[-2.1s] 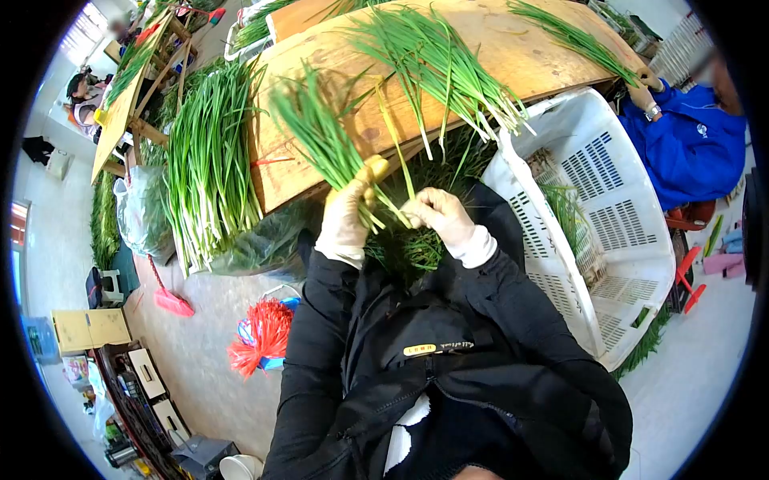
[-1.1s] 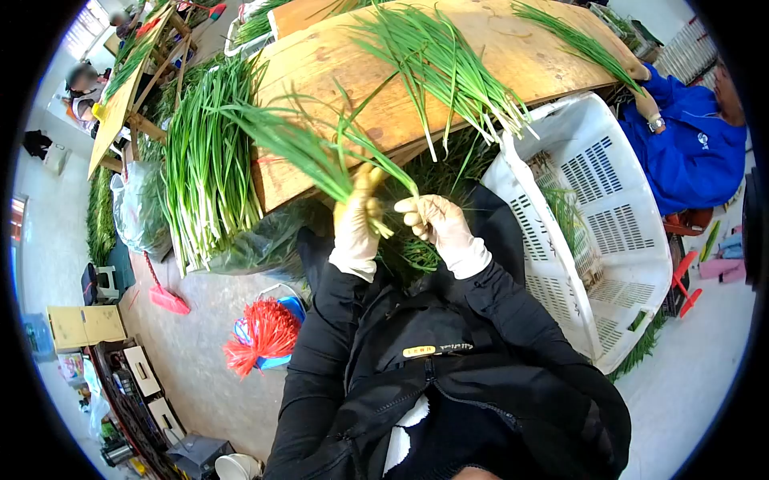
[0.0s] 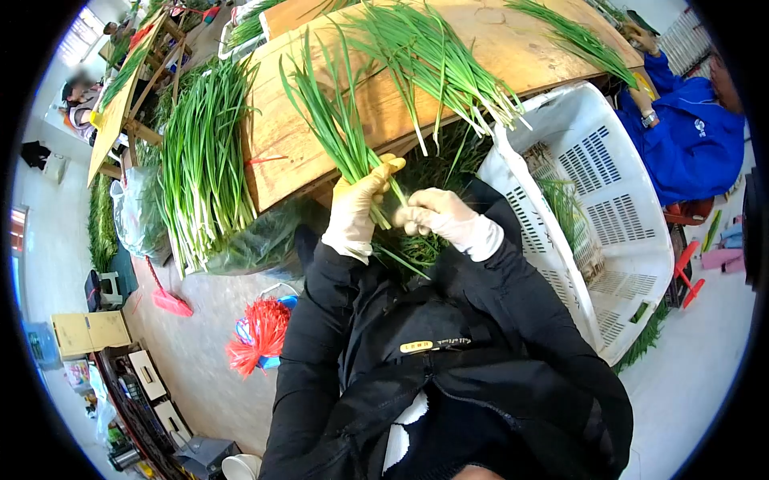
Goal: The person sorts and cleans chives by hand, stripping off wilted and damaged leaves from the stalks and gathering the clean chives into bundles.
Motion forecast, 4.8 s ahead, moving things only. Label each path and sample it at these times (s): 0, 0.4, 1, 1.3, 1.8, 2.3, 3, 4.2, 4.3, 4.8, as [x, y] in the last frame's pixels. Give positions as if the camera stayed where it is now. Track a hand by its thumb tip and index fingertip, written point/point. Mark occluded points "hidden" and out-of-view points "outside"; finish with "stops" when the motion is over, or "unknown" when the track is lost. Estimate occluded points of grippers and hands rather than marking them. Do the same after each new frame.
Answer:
bunch of green chives: [341, 137] [331, 145] [304, 124] [334, 137] [340, 132] [303, 76] [341, 137] [320, 143] [322, 142] [337, 146]
left hand: [385, 168]/[387, 161] [378, 177]/[383, 170] [355, 158]/[360, 143] [365, 164]/[385, 168] [383, 169]/[388, 159] [352, 125]/[371, 109] [385, 161]/[392, 159] [358, 169]/[369, 157] [366, 171]/[377, 158] [380, 186]/[387, 175]
right hand: [407, 209]/[405, 218] [433, 228]/[430, 231] [427, 244]/[412, 211] [415, 161]/[427, 183] [431, 143]/[453, 154] [438, 199]/[451, 187] [422, 185]/[411, 157] [440, 233]/[447, 213] [424, 205]/[420, 190] [392, 210]/[408, 208]

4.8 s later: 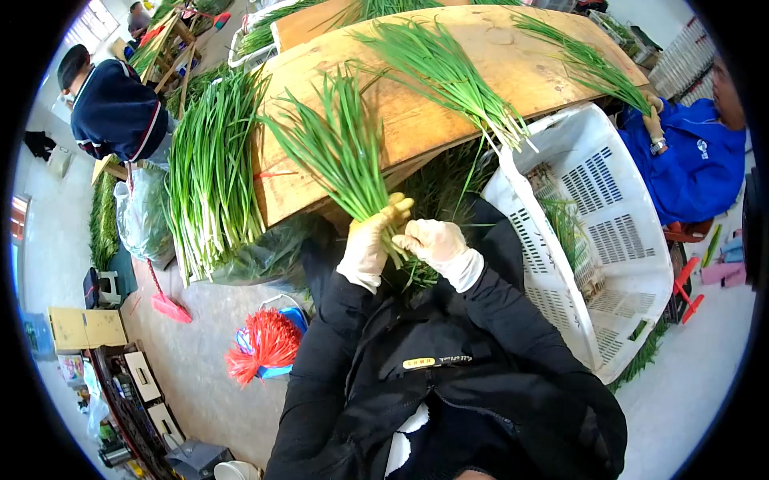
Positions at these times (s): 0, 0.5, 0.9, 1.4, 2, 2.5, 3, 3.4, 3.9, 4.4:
bunch of green chives: [348, 166] [343, 154] [322, 150] [318, 154] [349, 162] [326, 169] [312, 157] [355, 184] [355, 153] [351, 156]
loose pile of chives: [447, 77] [453, 70] [461, 74] [468, 73] [463, 95] stops
left hand: [390, 207]/[396, 196] [378, 182]/[395, 175] [352, 175]/[369, 167] [359, 177]/[371, 166] [400, 203]/[402, 192] [346, 200]/[357, 192] [341, 203]/[352, 190] [386, 234]/[391, 220] [379, 201]/[402, 205] [397, 196]/[404, 184]
right hand: [401, 231]/[416, 229] [452, 112]/[454, 104] [474, 134]/[486, 134] [484, 113]/[497, 121] [415, 208]/[411, 218] [443, 204]/[445, 200] [440, 272]/[444, 261] [434, 177]/[427, 188] [478, 155]/[495, 157] [444, 204]/[439, 218]

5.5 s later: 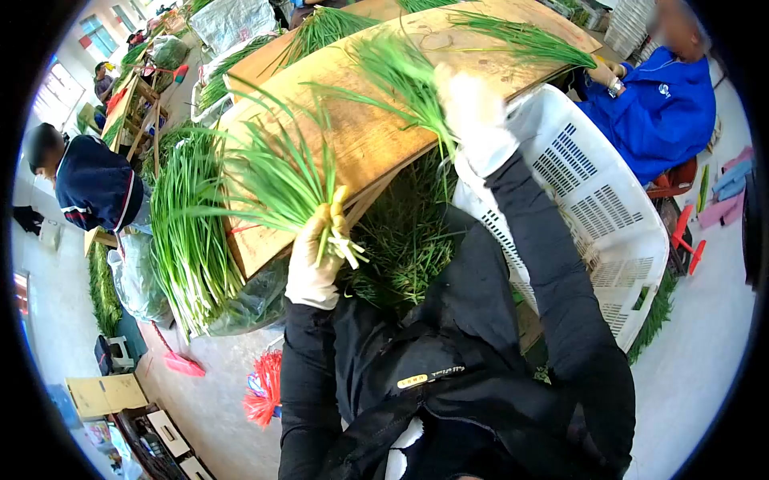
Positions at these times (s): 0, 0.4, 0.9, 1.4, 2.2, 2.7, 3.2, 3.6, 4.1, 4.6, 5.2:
bunch of green chives: [293, 187] [305, 196] [312, 195] [317, 197] [295, 198] [299, 185] [295, 184] [316, 180] [304, 188] [298, 199] [313, 197]
loose pile of chives: [413, 86] [418, 93] [418, 93] [418, 93] [418, 93] [418, 93] [425, 93] stops
left hand: [323, 214]/[339, 197] [341, 228]/[350, 214] [359, 227]/[369, 215] [366, 233]/[373, 220] [340, 219]/[346, 206] [348, 217]/[354, 207] [328, 211]/[344, 200] [360, 218]/[365, 211] [339, 224]/[351, 210] [340, 246]/[345, 232] [359, 237]/[362, 217]
right hand: [439, 93]/[454, 86] [432, 169]/[439, 185] [374, 254]/[390, 271] [376, 235]/[381, 239] [420, 241]/[422, 223] [404, 185]/[413, 180] [447, 131]/[443, 138] [379, 235]/[379, 226] [369, 215]/[374, 209] [351, 216]/[343, 218] [381, 260]/[383, 257]

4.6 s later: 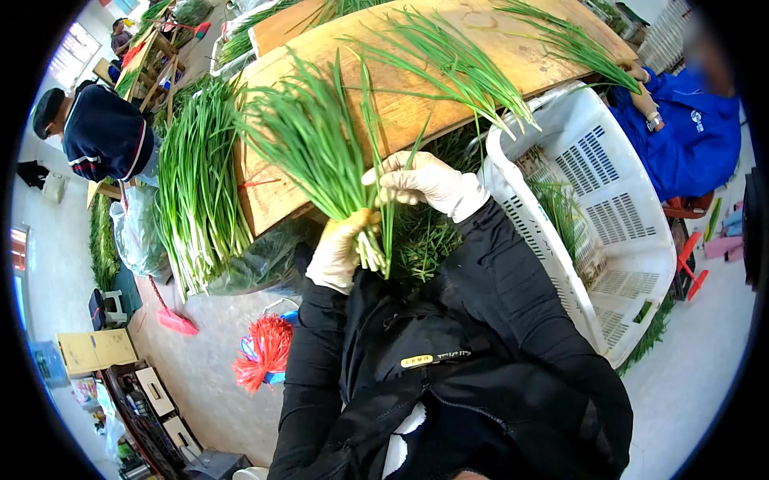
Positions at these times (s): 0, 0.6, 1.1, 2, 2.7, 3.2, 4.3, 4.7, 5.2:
bunch of green chives: [324, 156] [340, 156] [331, 159] [328, 176] [315, 164] [330, 166] [336, 169] [336, 172] [351, 165]
left hand: [364, 211]/[370, 197] [385, 204]/[389, 184] [371, 220]/[375, 197] [365, 230]/[376, 213] [356, 203]/[366, 188] [380, 207]/[387, 193] [388, 214]/[394, 199] [390, 216]/[393, 200] [392, 208]/[400, 194]
right hand: [383, 180]/[371, 182] [405, 231]/[406, 229] [437, 211]/[415, 217] [399, 165]/[389, 171] [468, 275]/[466, 286] [401, 240]/[408, 234] [407, 232]/[409, 234] [471, 241]/[477, 247] [418, 233]/[420, 239]

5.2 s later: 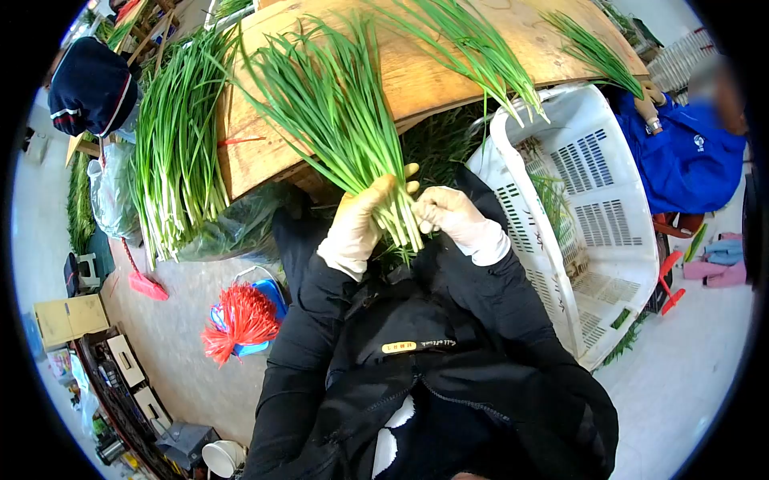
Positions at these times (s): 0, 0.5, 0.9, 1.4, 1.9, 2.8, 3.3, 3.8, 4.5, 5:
bunch of green chives: [348, 127] [344, 128] [347, 130] [334, 117] [333, 102] [331, 104] [307, 107] [330, 103] [325, 93] [335, 82]
loose pile of chives: [483, 50] [483, 50] [483, 50] [483, 50] [496, 42] [495, 52] stops
left hand: [390, 180]/[399, 165] [394, 186]/[396, 162] [390, 195]/[401, 171] [376, 181]/[379, 155] [372, 162]/[383, 143] [370, 162]/[379, 147] [356, 156]/[360, 142] [385, 166]/[384, 161] [386, 154]/[385, 148] [386, 158]/[377, 141]
right hand: [414, 210]/[415, 217] [419, 209]/[416, 223] [412, 203]/[401, 217] [458, 229]/[448, 232] [543, 87]/[544, 93] [397, 180]/[394, 182] [423, 249]/[427, 236] [406, 189]/[410, 193] [419, 204]/[420, 207] [452, 179]/[464, 184]

